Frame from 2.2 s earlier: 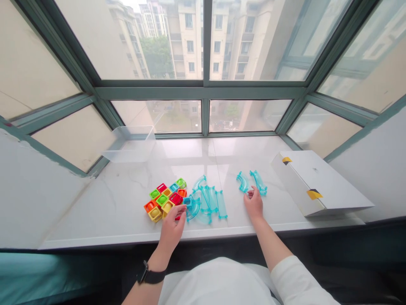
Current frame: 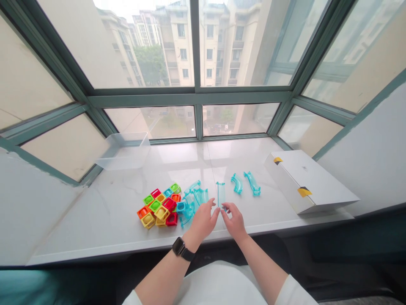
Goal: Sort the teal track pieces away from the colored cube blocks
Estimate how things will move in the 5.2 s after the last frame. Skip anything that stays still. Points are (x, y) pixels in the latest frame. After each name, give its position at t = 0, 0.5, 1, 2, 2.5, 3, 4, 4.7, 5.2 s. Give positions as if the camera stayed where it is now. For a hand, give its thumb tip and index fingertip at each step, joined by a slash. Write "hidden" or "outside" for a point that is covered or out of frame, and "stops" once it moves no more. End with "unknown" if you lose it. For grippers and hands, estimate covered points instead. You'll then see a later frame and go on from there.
straight teal track piece: (221, 195) (215, 193) (220, 200) (223, 185) stops
left hand: (217, 208)/(216, 199) (210, 205)/(212, 209) (216, 214)/(218, 217) (220, 199)/(221, 200) (220, 194)/(218, 198) (219, 195)/(217, 197) (208, 197)/(209, 200) (192, 223)/(196, 212) (194, 227)/(198, 217)
right hand: (223, 209)/(222, 205) (213, 211)/(210, 198) (218, 198)/(220, 185) (229, 201)/(223, 197) (228, 196)/(222, 193) (227, 197)/(222, 194) (227, 197)/(223, 194) (212, 209)/(209, 204) (208, 208)/(208, 211)

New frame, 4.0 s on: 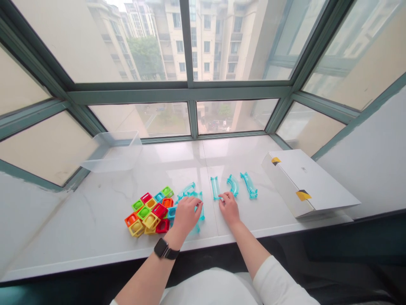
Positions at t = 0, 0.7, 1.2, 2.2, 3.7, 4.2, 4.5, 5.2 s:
straight teal track piece: (199, 204) (199, 204) (199, 204) (199, 206) (199, 206) (205, 214) (201, 214) (195, 202)
left hand: (201, 203)/(203, 205) (185, 232)/(189, 219) (187, 234)/(192, 224) (190, 233)/(192, 220) (198, 217)/(200, 220) (206, 227)/(208, 220) (203, 229)/(205, 219) (196, 209)/(200, 216)
right hand: (222, 200)/(218, 197) (206, 214)/(203, 209) (202, 213)/(203, 216) (207, 210)/(209, 213) (201, 215)/(201, 212) (207, 202)/(208, 208) (204, 198)/(206, 207) (206, 221)/(205, 204)

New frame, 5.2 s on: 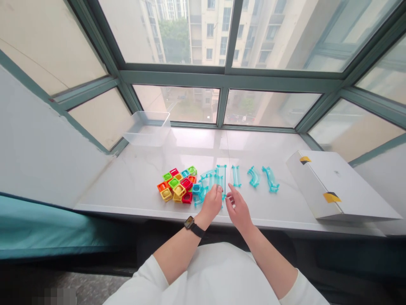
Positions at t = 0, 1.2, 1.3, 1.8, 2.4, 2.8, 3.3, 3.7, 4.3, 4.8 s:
straight teal track piece: (221, 180) (237, 173) stops
left hand: (220, 188)/(222, 195) (234, 184)/(235, 183) (234, 184)/(235, 183) (233, 184)/(234, 184) (233, 184)/(234, 184) (233, 184)/(233, 184) (231, 183)/(231, 181) (197, 200)/(200, 201) (200, 205)/(201, 200) (203, 207)/(204, 199)
right hand: (228, 199)/(228, 185) (242, 184)/(239, 181) (242, 184)/(239, 181) (241, 184)/(238, 181) (242, 186)/(238, 180) (242, 185)/(238, 180) (244, 188)/(240, 180) (245, 190)/(242, 188) (221, 211)/(218, 201) (224, 205)/(222, 196)

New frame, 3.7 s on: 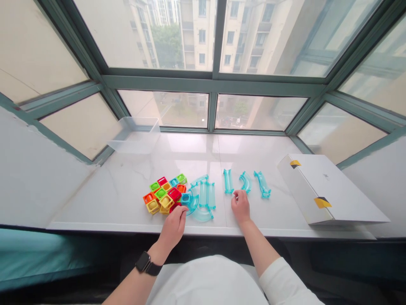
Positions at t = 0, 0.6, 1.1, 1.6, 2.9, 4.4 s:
curved teal track piece: (202, 216) (201, 217) (201, 215) (205, 215) (212, 221) (257, 179)
left hand: (185, 213)/(189, 213) (189, 217)/(191, 211) (191, 220)/(192, 211) (192, 212)/(192, 223) (202, 212)/(197, 224) (239, 205)/(243, 207)
right hand: (236, 198)/(234, 196) (212, 221)/(209, 211) (214, 217)/(213, 207) (218, 213)/(217, 212) (221, 212)/(220, 211) (259, 193)/(257, 192)

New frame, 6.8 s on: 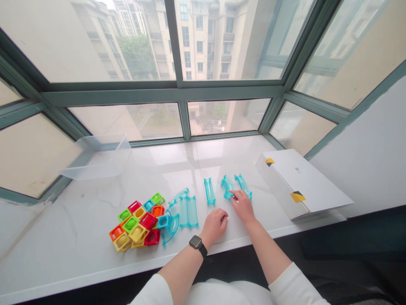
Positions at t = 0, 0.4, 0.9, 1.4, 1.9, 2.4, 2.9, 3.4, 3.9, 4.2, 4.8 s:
straight teal track piece: (192, 212) (192, 212) (192, 212) (192, 212) (192, 213) (192, 213) (195, 213) (196, 214) (200, 215) (194, 214) (195, 215)
left hand: (224, 218)/(229, 218) (224, 217)/(229, 217) (224, 220)/(225, 225) (188, 240)/(192, 239) (188, 235)/(190, 224) (189, 231)/(189, 226) (192, 230)/(188, 220) (192, 231)/(192, 216) (193, 232)/(192, 219) (193, 228)/(200, 226) (194, 231)/(196, 236)
right hand: (233, 197)/(229, 193) (234, 211)/(230, 207) (228, 215)/(225, 216) (204, 225)/(200, 216) (200, 224)/(196, 224) (202, 223)/(197, 222) (204, 223)/(199, 222) (206, 224)/(202, 225) (209, 230)/(206, 229) (204, 236)/(197, 232) (195, 245)/(192, 222)

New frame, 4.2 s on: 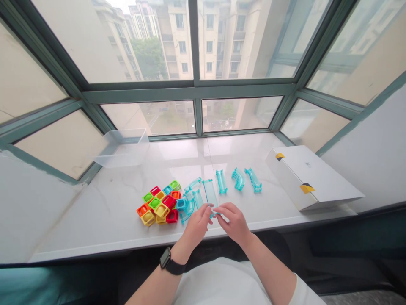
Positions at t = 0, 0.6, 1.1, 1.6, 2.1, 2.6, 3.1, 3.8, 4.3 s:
straight teal track piece: (210, 196) (211, 197) (219, 201) (209, 198) (223, 189) (222, 179) stops
left hand: (210, 207)/(215, 207) (210, 210)/(211, 215) (216, 216)/(218, 219) (209, 208)/(208, 216) (219, 204)/(221, 207) (220, 193)/(217, 187) stops
right hand: (219, 214)/(213, 210) (212, 220)/(209, 201) (215, 209)/(218, 189) (217, 220)/(213, 205) (228, 209)/(225, 205) (231, 190)/(227, 185) (227, 189)/(224, 183) stops

